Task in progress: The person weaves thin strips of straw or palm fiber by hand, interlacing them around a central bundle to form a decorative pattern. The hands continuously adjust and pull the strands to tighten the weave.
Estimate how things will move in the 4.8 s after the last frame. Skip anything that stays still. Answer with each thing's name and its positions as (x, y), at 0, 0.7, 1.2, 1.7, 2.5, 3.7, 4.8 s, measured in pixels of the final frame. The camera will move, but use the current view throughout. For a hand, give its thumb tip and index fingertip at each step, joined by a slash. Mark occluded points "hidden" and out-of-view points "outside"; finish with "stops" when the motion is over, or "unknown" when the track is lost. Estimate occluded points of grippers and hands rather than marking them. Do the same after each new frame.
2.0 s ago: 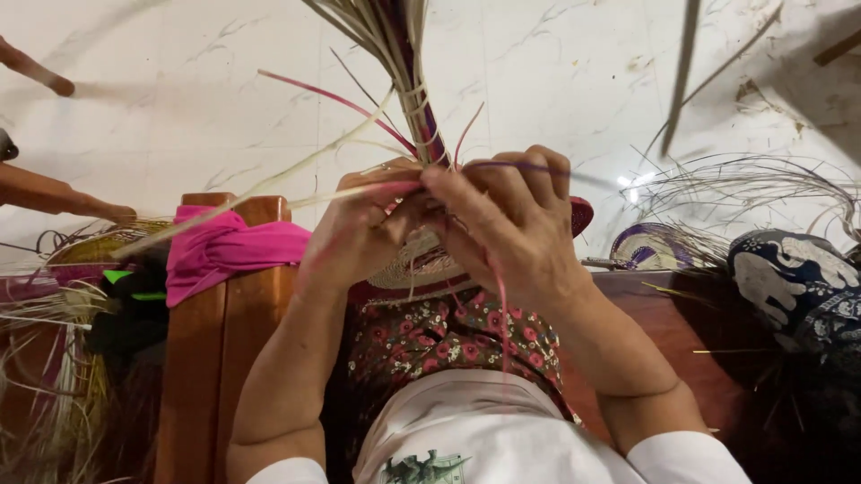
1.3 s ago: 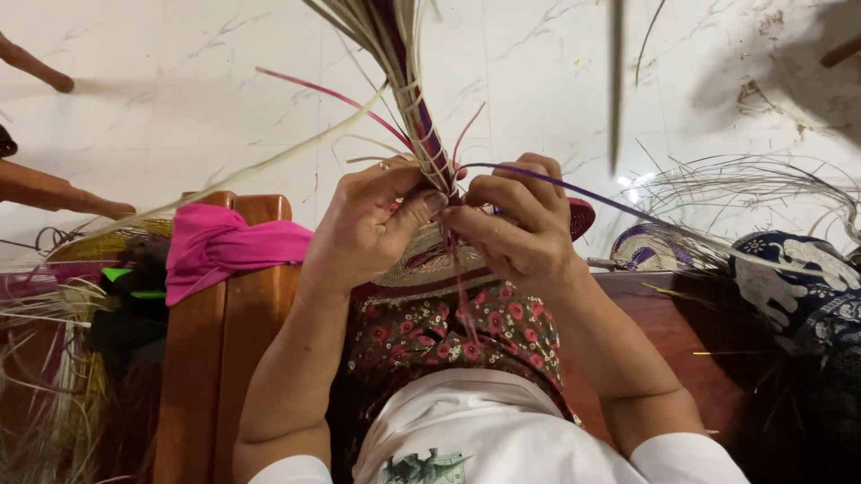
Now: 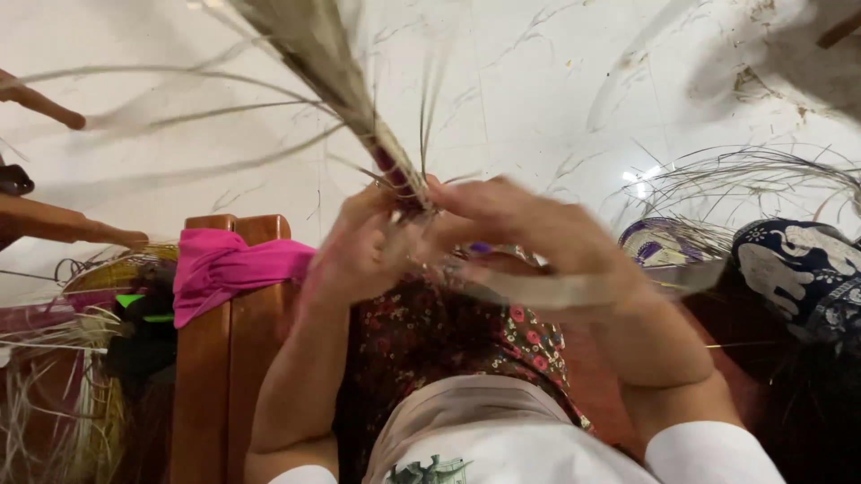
left hand: (420, 216)/(442, 198) (416, 222)/(426, 193) (411, 209)/(418, 194) (415, 213)/(423, 187) (432, 201)/(431, 201) (400, 220)/(409, 197) (420, 231)/(417, 196)
right hand: (460, 276)/(444, 197) (403, 158)/(417, 171) (407, 219)/(411, 209) (439, 226)/(442, 221) (429, 229)/(436, 229) (410, 227)/(412, 209) (411, 270)/(407, 252)

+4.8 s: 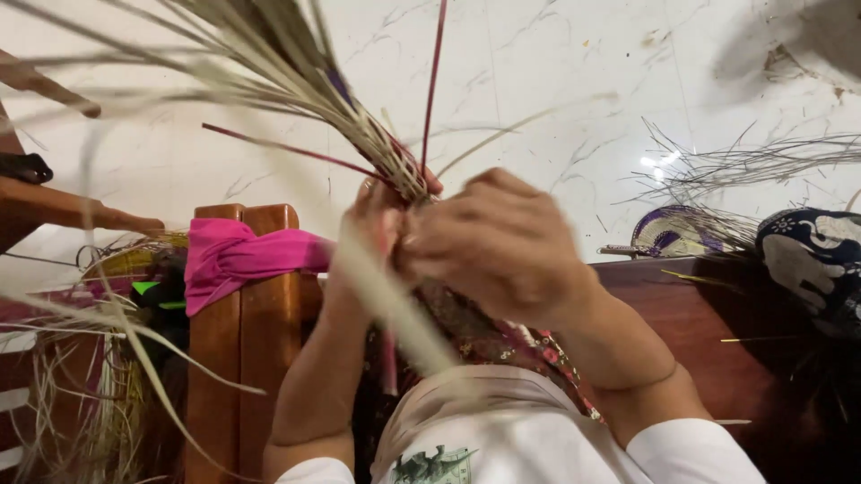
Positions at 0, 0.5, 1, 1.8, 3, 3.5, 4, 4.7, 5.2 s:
left hand: (428, 222)/(425, 186) (400, 216)/(415, 165) (397, 206)/(416, 194) (416, 216)/(432, 196) (407, 218)/(425, 201) (417, 227)/(431, 212) (401, 216)/(422, 206) (412, 212)/(413, 221) (417, 208)/(430, 182)
right hand: (417, 265)/(413, 246) (412, 237)/(406, 229) (612, 243)/(521, 245) (425, 202)/(421, 199) (516, 196)/(504, 196) (439, 225)/(449, 224) (438, 244)/(425, 241) (433, 210)/(419, 219) (454, 195)/(434, 167)

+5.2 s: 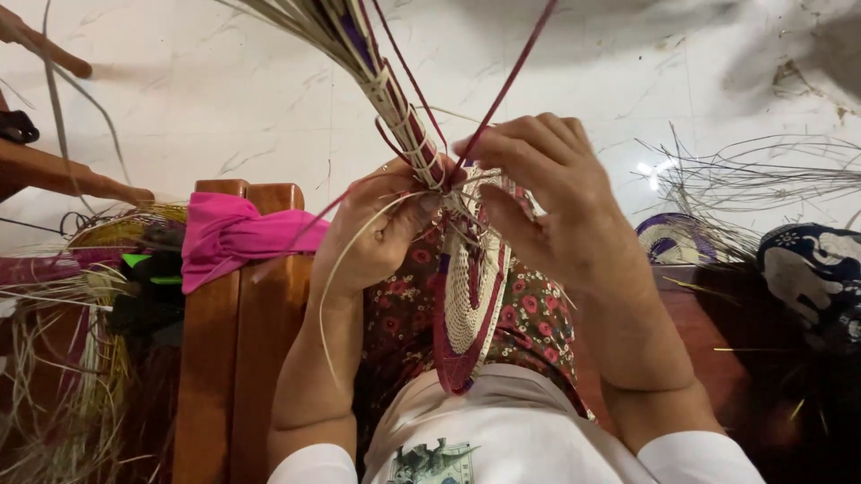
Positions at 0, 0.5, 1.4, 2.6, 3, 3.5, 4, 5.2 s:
left hand: (439, 196)/(456, 169) (443, 197)/(458, 162) (440, 194)/(439, 184) (427, 200)/(438, 191) (427, 191)/(439, 167) (426, 194)/(430, 167) (432, 178)/(437, 154) (440, 185)/(451, 187)
right hand: (483, 185)/(465, 153) (470, 176)/(474, 162) (433, 158)/(433, 162) (457, 248)/(465, 252) (445, 227)/(459, 206) (433, 218)/(460, 191) (505, 207)/(470, 216) (452, 210)/(448, 201)

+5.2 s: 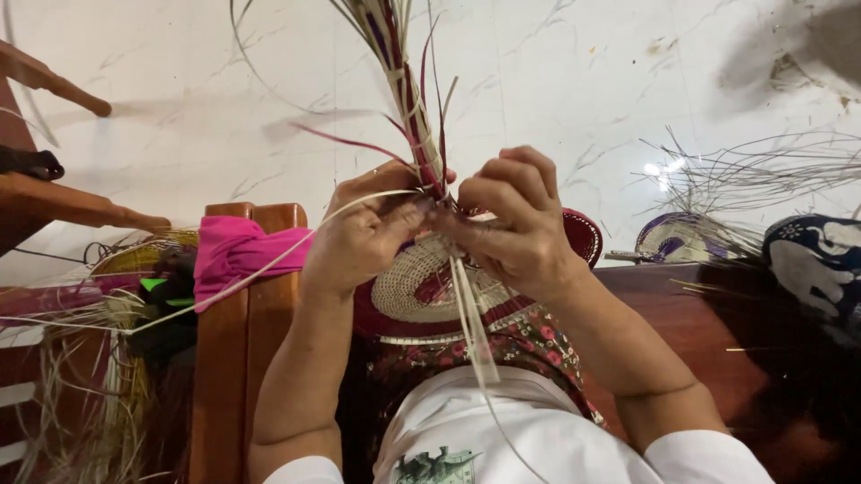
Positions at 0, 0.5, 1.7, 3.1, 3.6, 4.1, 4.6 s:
woven straw fan with bundled fiber handle: (441, 206) (450, 203) (456, 213) (432, 212) (424, 220) (424, 219) (432, 223)
left hand: (425, 201)/(435, 201) (438, 206)/(445, 206) (452, 201)/(454, 194) (416, 211)/(422, 216) (427, 221)/(419, 249) (417, 241)/(413, 256) (420, 222)/(430, 216)
right hand: (436, 223)/(430, 215) (444, 182)/(432, 183) (467, 263)/(457, 247) (444, 192)/(421, 172) (431, 211)/(414, 183) (438, 209)/(416, 202) (441, 197)/(427, 182)

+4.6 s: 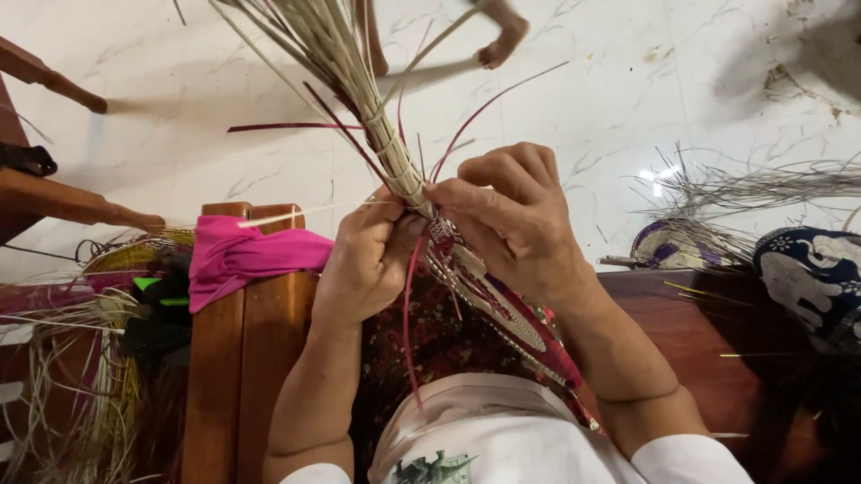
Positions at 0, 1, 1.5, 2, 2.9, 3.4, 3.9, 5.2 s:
woven straw fan with bundled fiber handle: (435, 226) (435, 213) (428, 221) (428, 226) (422, 208) (436, 202) (441, 197) (443, 199)
left hand: (422, 224)/(431, 218) (428, 221)/(427, 220) (423, 227)/(429, 218) (415, 221)/(431, 221) (404, 206)/(424, 208) (428, 198)/(438, 163) (427, 184)/(442, 167) (425, 201)/(437, 199)
right hand: (444, 200)/(431, 185) (425, 186)/(400, 189) (434, 221)/(423, 197) (454, 279)/(441, 277) (442, 217)/(434, 180) (443, 140)/(443, 141) (431, 191)/(433, 188) (445, 206)/(446, 180)

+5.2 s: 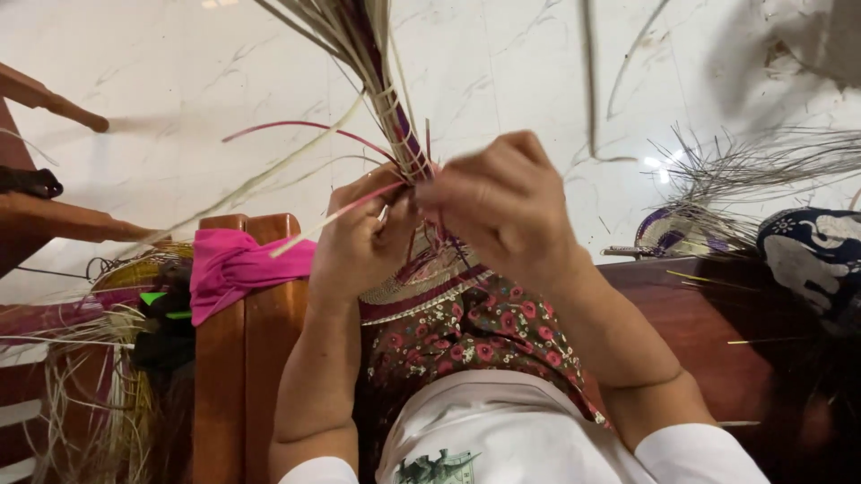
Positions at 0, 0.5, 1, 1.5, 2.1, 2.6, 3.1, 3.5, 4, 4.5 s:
woven straw fan with bundled fiber handle: (428, 202) (428, 197) (429, 210) (430, 203) (423, 231) (406, 221) (406, 214) (394, 205) (398, 204) (401, 206)
left hand: (412, 204)/(424, 201) (409, 206)/(422, 199) (423, 193)/(427, 197) (426, 215)/(431, 224) (406, 231)/(423, 215) (394, 224)/(400, 198) (398, 224)/(400, 204) (375, 201)/(381, 172) (389, 207)/(395, 179) (393, 206)/(404, 189)
right hand: (427, 209)/(426, 183) (433, 216)/(431, 183) (436, 249)/(428, 240) (434, 204)/(423, 202) (466, 268)/(445, 253) (410, 239)/(417, 217) (407, 244)/(379, 231) (413, 199)/(403, 183) (417, 172)/(400, 167) (397, 220)/(407, 212)

